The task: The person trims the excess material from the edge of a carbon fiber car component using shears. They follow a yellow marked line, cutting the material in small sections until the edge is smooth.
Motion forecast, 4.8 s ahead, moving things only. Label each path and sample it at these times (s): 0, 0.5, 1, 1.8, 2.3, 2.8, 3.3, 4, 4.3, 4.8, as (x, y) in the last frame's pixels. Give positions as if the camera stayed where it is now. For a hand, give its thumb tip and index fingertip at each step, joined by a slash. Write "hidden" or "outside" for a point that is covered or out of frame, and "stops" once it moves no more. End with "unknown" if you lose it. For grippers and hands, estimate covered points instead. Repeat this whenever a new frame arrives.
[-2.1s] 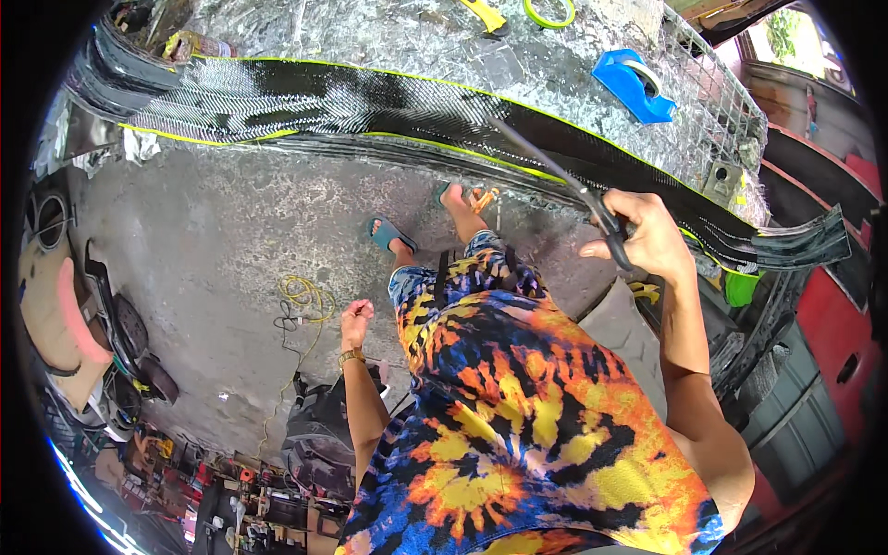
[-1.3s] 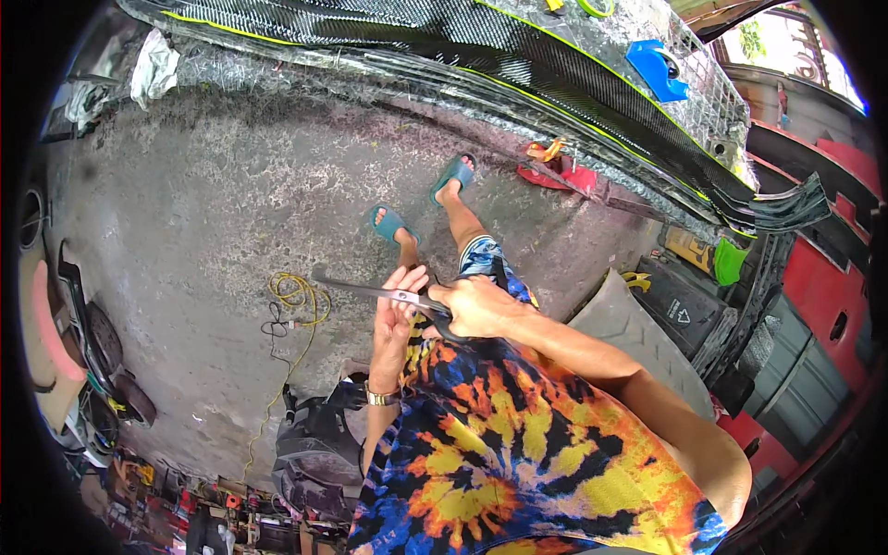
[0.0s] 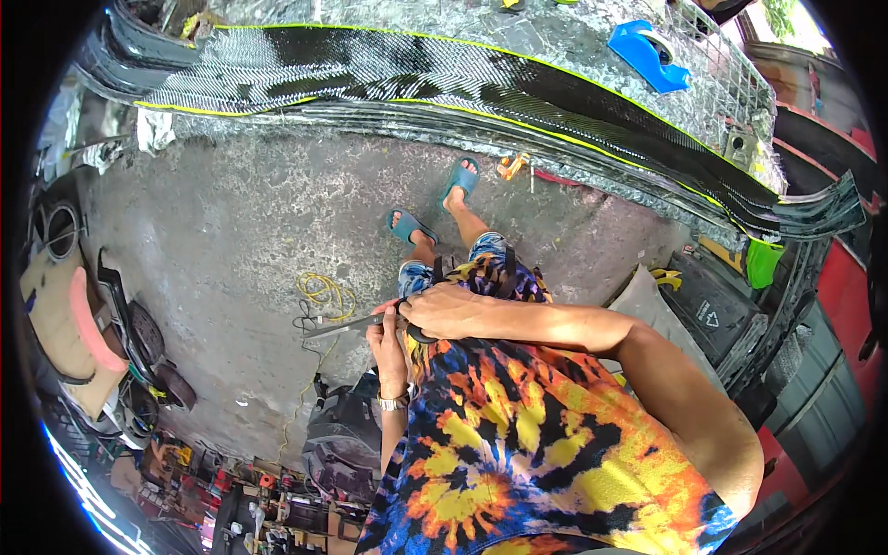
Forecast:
large black-handled shears: (375, 321) (362, 289) (528, 309) (480, 355) (544, 336) (471, 378) (397, 340) (384, 298) (420, 134) (482, 49)
left hand: (389, 306)/(401, 300) (378, 278)/(395, 278) (317, 349)/(318, 350) (294, 338)/(291, 346) (256, 256)/(253, 262) (257, 87)/(269, 44) (254, 105)/(257, 100) (249, 64)/(252, 55) (282, 26)/(290, 8) (326, 31)/(324, 29)
right hand: (422, 319)/(418, 307) (406, 295)/(407, 286) (521, 305)/(522, 310) (479, 343)/(477, 350) (528, 331)/(527, 335) (467, 345)/(469, 350) (392, 314)/(400, 322) (374, 287)/(383, 295) (380, 164)/(427, 163) (501, 81)/(525, 70)

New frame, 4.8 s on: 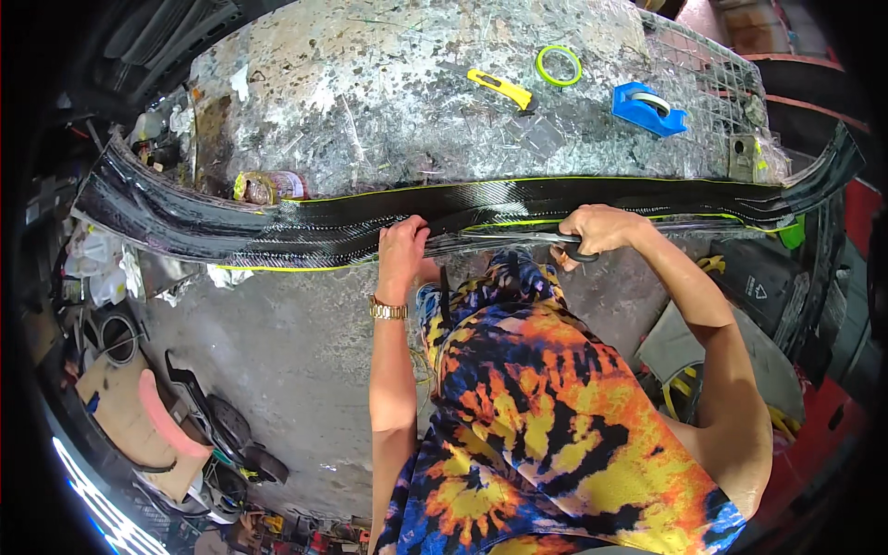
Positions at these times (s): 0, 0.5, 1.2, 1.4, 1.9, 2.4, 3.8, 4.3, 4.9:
large black-handled shears: (549, 237) (565, 230) (541, 237) (538, 237) (536, 242) (529, 247) (523, 248) (517, 249) (507, 249)
left hand: (427, 229)/(423, 225) (444, 225)/(440, 219) (436, 231)/(434, 225) (433, 233)/(431, 227) (431, 241)/(427, 230) (423, 246)/(422, 233) (420, 248)/(419, 235) (411, 252)/(409, 239) (406, 252)/(407, 241)
right hand: (569, 269)/(579, 244) (584, 256)/(589, 232) (559, 261)/(560, 233) (556, 258)/(558, 232) (556, 259)/(556, 235) (544, 269)/(548, 240) (537, 270)/(539, 240) (533, 273)/(536, 242) (521, 271)/(522, 240)

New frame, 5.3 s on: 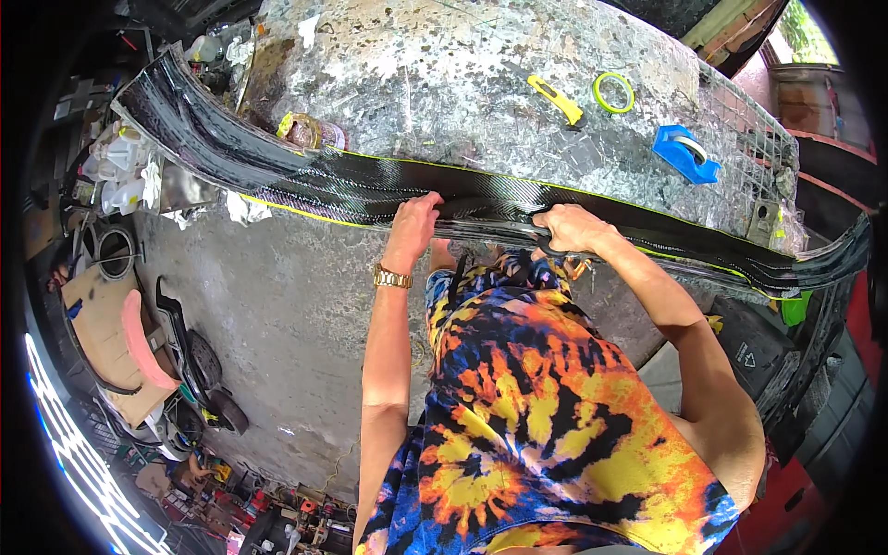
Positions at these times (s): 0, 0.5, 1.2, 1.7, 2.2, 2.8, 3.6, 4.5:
large black-handled shears: (527, 233) (525, 234) (516, 235) (517, 237) (551, 236) (487, 281) (437, 303) (382, 293)
left hand: (437, 212)/(438, 201) (434, 213)/(437, 202) (421, 212)/(425, 201) (420, 211)/(424, 201) (410, 221)/(412, 204) (371, 197)/(377, 179) (356, 179)/(364, 168) (432, 193)/(423, 192)
right hand: (536, 260)/(544, 231) (534, 257)/(541, 230) (528, 261)/(537, 231) (523, 258)/(538, 232) (564, 269)/(576, 241) (472, 299)/(498, 295) (415, 311)/(432, 325) (382, 320)/(350, 317)

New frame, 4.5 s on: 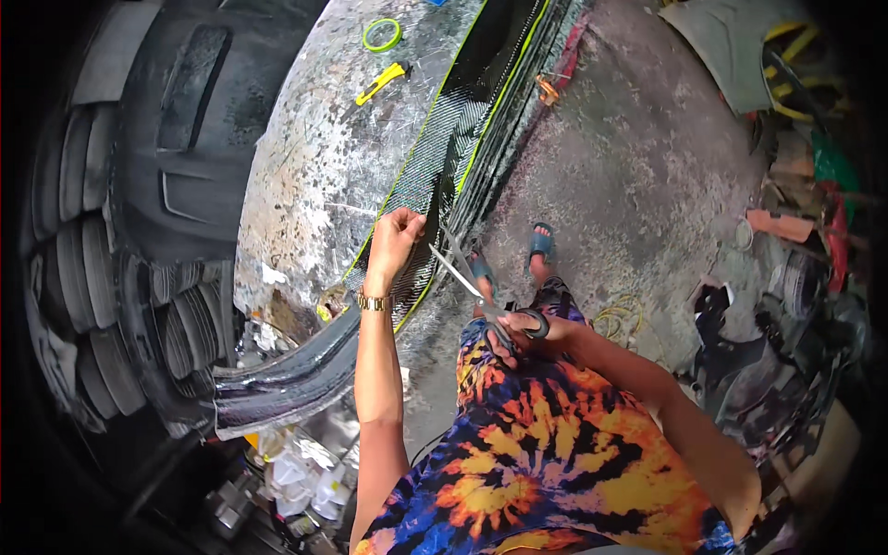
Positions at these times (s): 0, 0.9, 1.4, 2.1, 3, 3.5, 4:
large black-handled shears: (483, 301) (405, 307) (423, 293) (429, 288) (430, 272) stops
left hand: (422, 217)/(421, 225) (409, 236)/(402, 236) (427, 228)/(419, 233) (435, 222)/(430, 229) (438, 209)/(431, 216) (439, 209)/(433, 216) (441, 199)/(431, 207)
right hand: (506, 314)/(493, 345) (421, 325)/(405, 341) (424, 313)/(412, 330) (425, 310)/(422, 328) (426, 288)/(419, 309) (423, 285)/(416, 305) (425, 279)/(418, 302)

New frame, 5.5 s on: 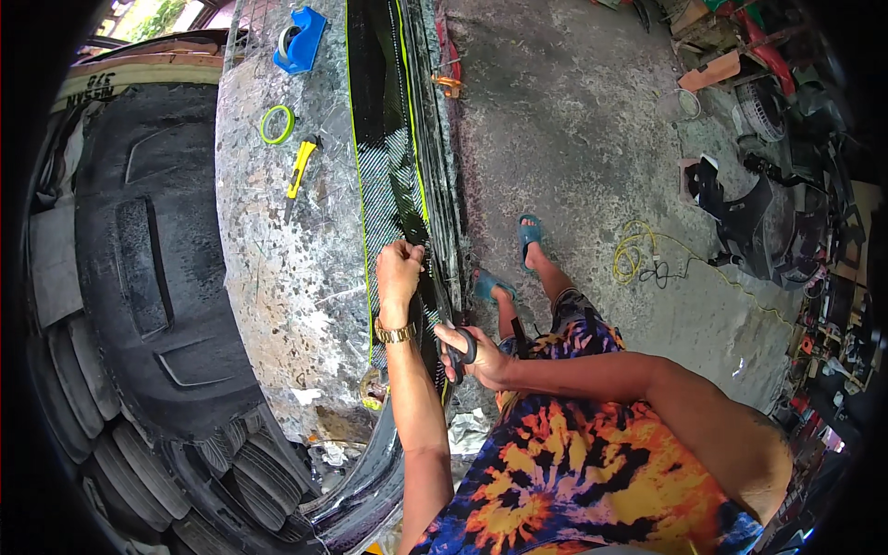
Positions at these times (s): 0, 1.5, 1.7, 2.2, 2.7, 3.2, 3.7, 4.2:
large black-handled shears: (444, 314) (441, 312) (442, 312) (442, 309) (439, 305) (523, 326) (754, 181) (813, 98)
left hand: (420, 247)/(414, 260) (420, 245)/(417, 260) (419, 245)/(416, 259) (418, 245)/(415, 260) (415, 243)/(411, 258) (426, 222)/(420, 230) unknown
right hand: (439, 326)/(448, 351) (437, 318)/(445, 347) (438, 317)/(446, 346) (438, 317)/(446, 345) (435, 315)/(445, 342) (525, 357)/(529, 372) (760, 219)/(749, 229) (814, 97)/(807, 96)

